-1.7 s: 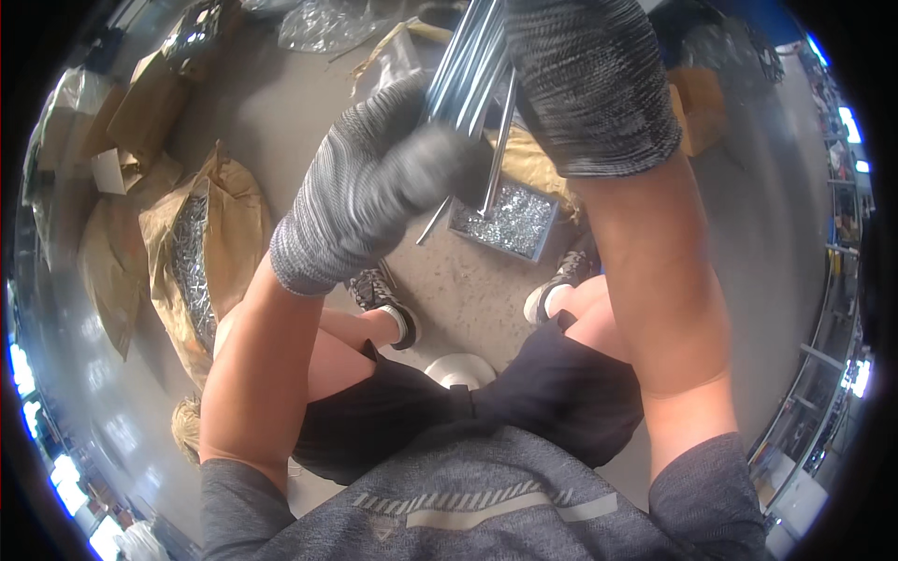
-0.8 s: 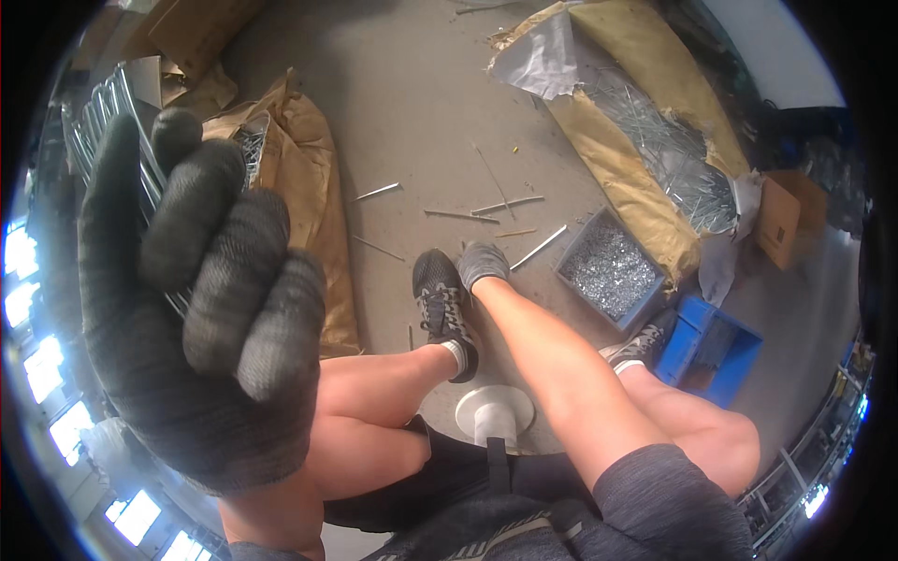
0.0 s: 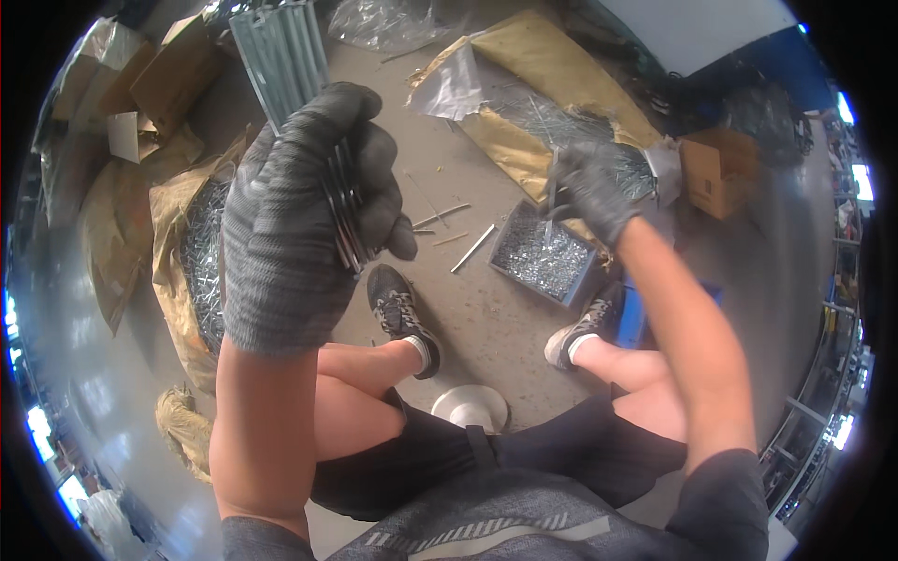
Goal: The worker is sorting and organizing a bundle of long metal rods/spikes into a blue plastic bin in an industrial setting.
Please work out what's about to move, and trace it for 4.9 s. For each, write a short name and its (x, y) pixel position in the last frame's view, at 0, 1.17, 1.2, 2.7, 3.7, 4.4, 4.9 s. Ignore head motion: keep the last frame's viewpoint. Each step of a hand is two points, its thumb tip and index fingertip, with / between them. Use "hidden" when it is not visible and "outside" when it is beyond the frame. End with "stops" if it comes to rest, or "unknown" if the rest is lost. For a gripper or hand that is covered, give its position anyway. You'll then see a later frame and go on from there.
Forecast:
bundle of long metal rods: (309, 126) (636, 265) (632, 263) (655, 288) (655, 294) (665, 304) (707, 301)
left hand: (337, 89)/(376, 103) (665, 297)/(647, 297) (664, 302)/(643, 298) (663, 334)/(640, 326) (658, 332)/(632, 338) (656, 340)/(624, 347) (663, 343)/(633, 351)
right hand: (545, 171)/(547, 177) (677, 261)/(669, 236) (678, 262)/(668, 236) (690, 277)/(646, 258) (694, 260)/(667, 229) (706, 272)/(669, 250) (792, 214)/(771, 223)

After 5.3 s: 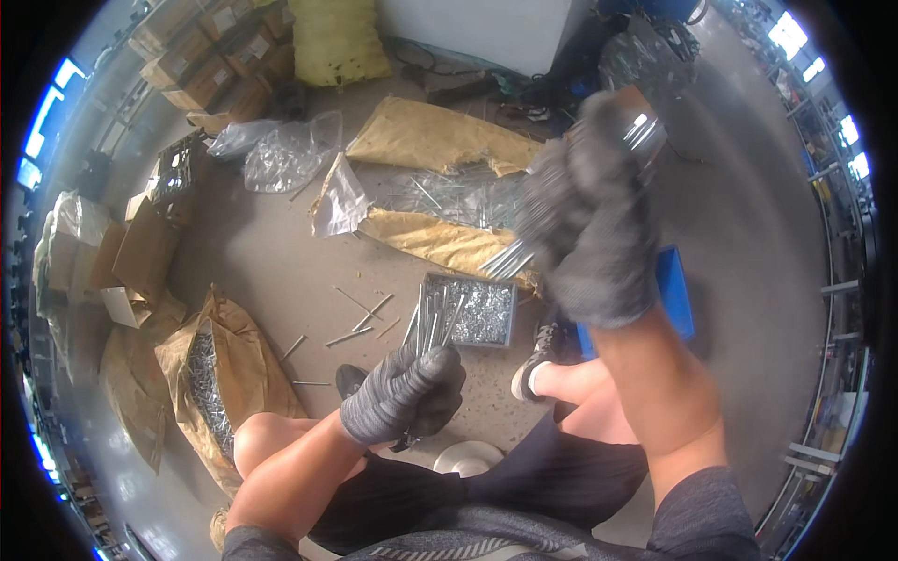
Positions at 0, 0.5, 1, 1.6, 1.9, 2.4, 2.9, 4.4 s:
bundle of long metal rods: (434, 337) (391, 321) (414, 349) (425, 305) (406, 333) (385, 285) (313, 267) (356, 300)
left hand: (439, 351)/(444, 384) (434, 374)/(431, 319) (419, 330)/(455, 337) (339, 286)/(410, 260) (363, 308)/(415, 317) (405, 326)/(413, 323) (321, 282)/(347, 304) (376, 337)/(383, 337)
right hand: (570, 159)/(550, 156) (405, 427)/(379, 404) (386, 313)/(380, 335) (344, 336)/(357, 296) (394, 209)/(369, 235) (403, 197)/(354, 217) (452, 320)/(455, 297) (461, 286)/(456, 292)

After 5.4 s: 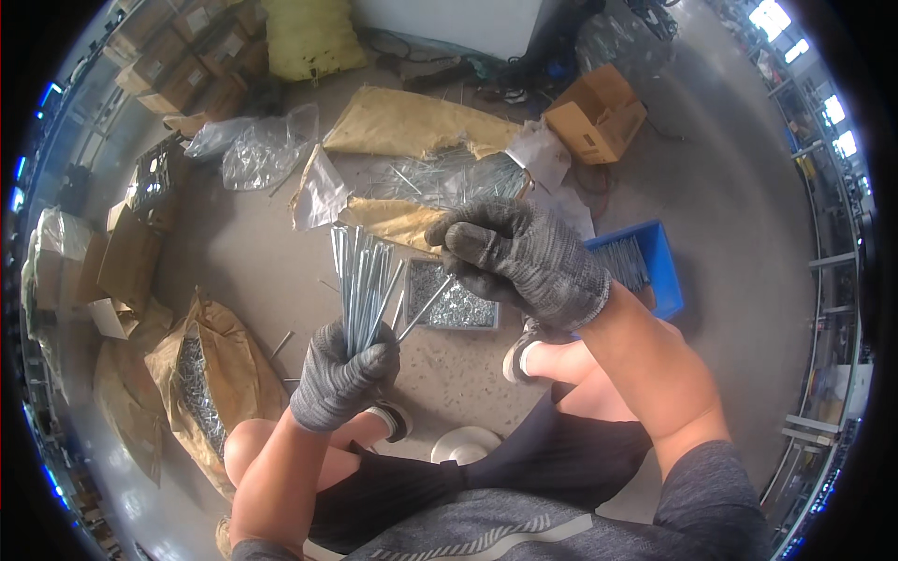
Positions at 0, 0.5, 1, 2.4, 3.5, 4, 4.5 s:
bundle of long metal rods: (362, 302) (368, 296) (373, 296) (381, 303) stops
left hand: (384, 349)/(384, 356) (386, 342)/(389, 343) (379, 333)/(391, 348) (400, 337)/(401, 330) (404, 349)/(408, 359) (405, 350)/(408, 365) (394, 351)/(407, 355)
right hand: (452, 236)/(436, 244) (453, 225)/(431, 227) (451, 215)/(433, 212) (451, 253)/(438, 253) (450, 273)/(437, 258) (449, 282)/(432, 266) (450, 291)/(436, 268)

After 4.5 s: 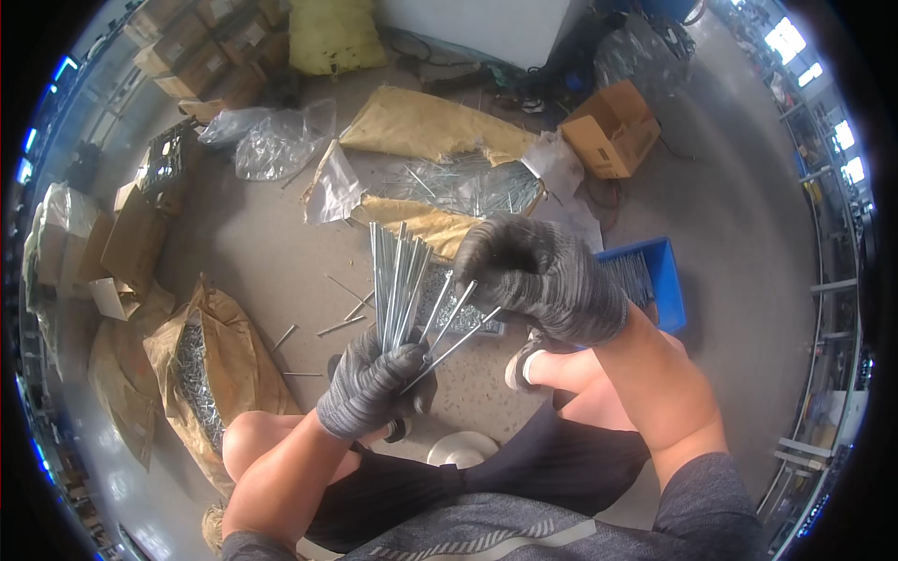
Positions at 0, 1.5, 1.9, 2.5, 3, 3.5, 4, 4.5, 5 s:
bundle of long metal rods: (397, 302) (412, 317) (413, 325) (394, 310) (412, 317) (407, 316) (405, 319) stops
left hand: (412, 349)/(421, 354) (424, 356)/(438, 357) (427, 366)/(439, 365) (409, 339)/(436, 348) (429, 354)/(442, 362) (421, 340)/(435, 352) (429, 349)/(433, 359) (431, 356)/(438, 362) (433, 359)/(441, 370)
right hand: (476, 292)/(463, 269) (475, 272)/(470, 285) (467, 290)/(457, 294) (464, 296)/(452, 295) (457, 298)/(449, 281) (501, 245)/(475, 249) (484, 254)/(464, 252) (482, 281)/(468, 273) (501, 259)/(471, 253)

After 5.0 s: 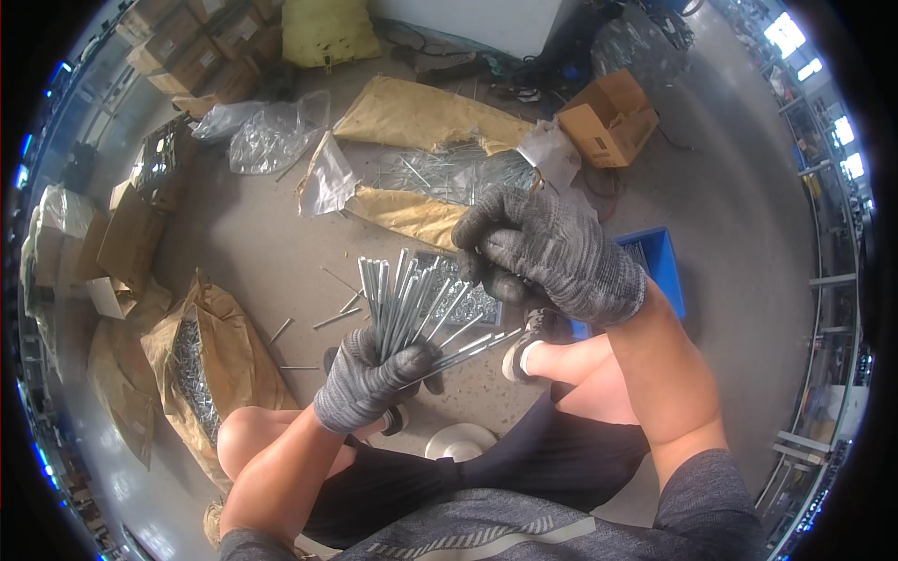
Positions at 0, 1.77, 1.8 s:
right hand: (493, 248)/(463, 242) (477, 280)/(460, 276) (483, 273)/(462, 269)

